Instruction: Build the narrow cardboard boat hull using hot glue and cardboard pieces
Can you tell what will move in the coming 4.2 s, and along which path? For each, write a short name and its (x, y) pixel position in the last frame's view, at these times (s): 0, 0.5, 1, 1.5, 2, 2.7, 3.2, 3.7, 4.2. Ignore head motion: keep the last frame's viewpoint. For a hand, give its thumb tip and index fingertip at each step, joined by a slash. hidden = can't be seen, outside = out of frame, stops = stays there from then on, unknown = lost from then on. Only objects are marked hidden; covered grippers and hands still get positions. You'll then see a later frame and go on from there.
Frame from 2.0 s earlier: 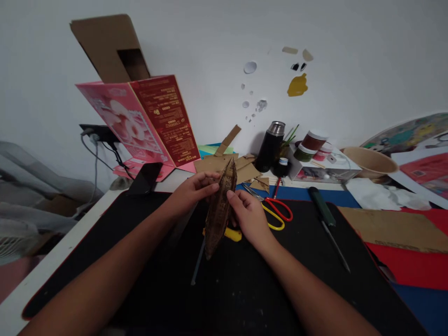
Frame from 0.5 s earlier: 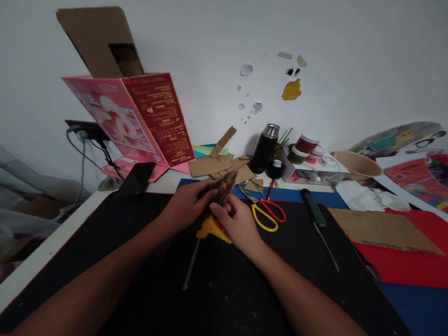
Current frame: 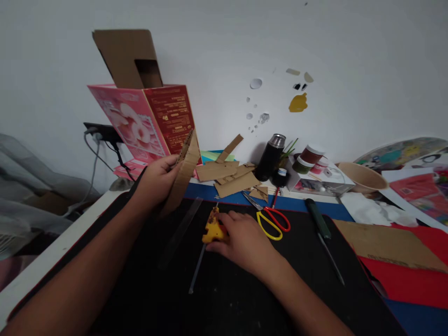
narrow cardboard boat hull: (182, 175) (181, 179) (188, 170) (201, 177) (200, 187) (199, 190) (196, 194) stops
yellow hot glue gun: (214, 231) (214, 227) (234, 193) (256, 185) (253, 190) (247, 193) (245, 195) stops
left hand: (194, 165)/(193, 168) (194, 166)/(196, 169) (189, 166)/(194, 162) (196, 178)/(202, 170) (195, 184)/(198, 181) (201, 187)/(197, 183) (196, 191)/(191, 185) (194, 193)/(190, 189) (193, 194)/(188, 193)
right hand: (207, 248)/(215, 218) (223, 238)/(222, 227) (233, 201)/(233, 204) (256, 184)/(246, 193) (244, 194)/(241, 211) (240, 199)/(246, 226) (237, 201)/(243, 222) (236, 203)/(240, 216) (235, 203)/(238, 215)

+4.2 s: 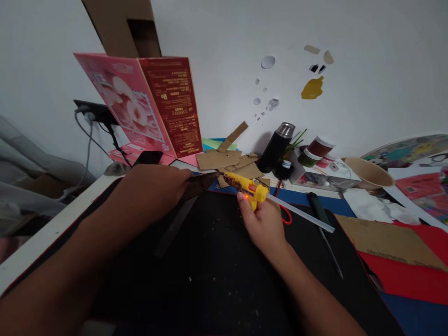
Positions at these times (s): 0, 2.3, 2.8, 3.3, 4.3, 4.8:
narrow cardboard boat hull: (197, 184) hidden hidden hidden (186, 182) (202, 212)
yellow hot glue gun: (248, 188) (248, 188) (248, 188) (247, 189) (214, 219) (223, 226)
right hand: (239, 194)/(241, 206) (240, 194)/(241, 206) (240, 194)/(237, 202) (237, 195)/(240, 211) (213, 231)/(218, 218) (235, 194)/(231, 195)

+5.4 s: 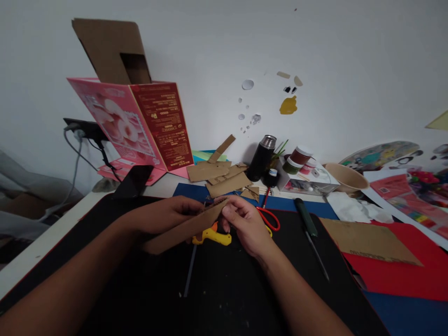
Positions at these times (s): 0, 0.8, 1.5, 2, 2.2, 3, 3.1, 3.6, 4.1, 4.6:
narrow cardboard boat hull: (188, 229) (202, 223) (211, 223) (211, 219) (212, 224) (210, 224) (210, 224) (208, 217) (208, 221) (209, 221)
left hand: (208, 223)/(210, 227) (209, 230)/(218, 209) (215, 236)/(225, 218) (226, 223)/(227, 220) (225, 230)/(219, 228) (219, 227)/(212, 230) (219, 226)/(211, 229) (214, 222)/(205, 227) (216, 225)/(210, 229) (212, 225)/(206, 223)
right hand: (220, 207)/(215, 203) (224, 210)/(218, 202) (227, 214)/(222, 206) (217, 218)/(213, 212) (215, 221)/(211, 215) (213, 221)/(208, 214) (213, 220)/(209, 212) (218, 210)/(211, 204) (218, 210)/(215, 210) (218, 209)/(215, 209)

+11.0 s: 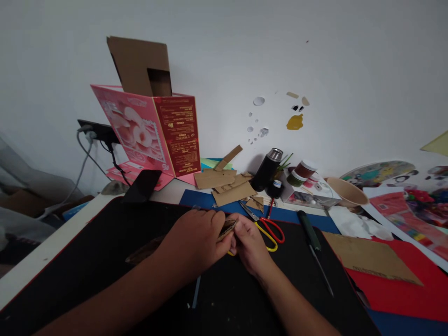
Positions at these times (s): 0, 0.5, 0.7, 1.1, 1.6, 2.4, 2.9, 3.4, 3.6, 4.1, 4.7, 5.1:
left hand: (224, 232)/(218, 232) (223, 229)/(215, 230) (224, 230)/(216, 230) (225, 231)/(219, 234) (230, 237)/(223, 244) (232, 239)/(226, 246) (229, 235)/(223, 236) (227, 234)/(222, 235) (227, 233)/(221, 234) (225, 230)/(218, 229) (224, 228)/(216, 227) (223, 227)/(215, 226)
right hand: (235, 221)/(226, 229) (235, 218)/(230, 233) (237, 217)/(231, 229) (238, 215)/(233, 219) (236, 220)/(231, 218) (235, 221)/(232, 222) (235, 219)/(231, 221) (235, 219)/(231, 221) (234, 219)/(231, 220) (233, 217)/(229, 218) (229, 218)/(226, 217) (228, 218)/(225, 217)

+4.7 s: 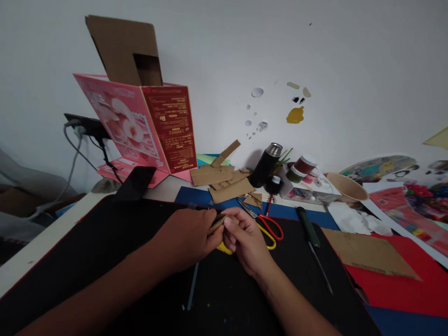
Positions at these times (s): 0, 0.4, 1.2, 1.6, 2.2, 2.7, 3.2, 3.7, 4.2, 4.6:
narrow cardboard boat hull: (216, 224) (215, 225) (215, 224) (214, 223) (205, 212) (202, 208) (204, 211) (207, 212) (208, 214) (209, 216)
left hand: (220, 227)/(212, 225) (220, 226)/(211, 225) (218, 226)/(209, 225) (217, 224)/(207, 224) (208, 212)/(200, 213) (207, 208)/(198, 211) (210, 211)/(200, 215) (212, 214)/(202, 218) (214, 217)/(203, 219) (213, 218)/(203, 221)
right hand: (225, 218)/(222, 216) (224, 218)/(222, 216) (224, 217)/(220, 216) (225, 217)/(220, 216) (227, 214)/(230, 223) (257, 196)/(256, 209) (259, 195)/(257, 217) (248, 201)/(249, 214) (246, 203)/(245, 217) (246, 201)/(242, 216)

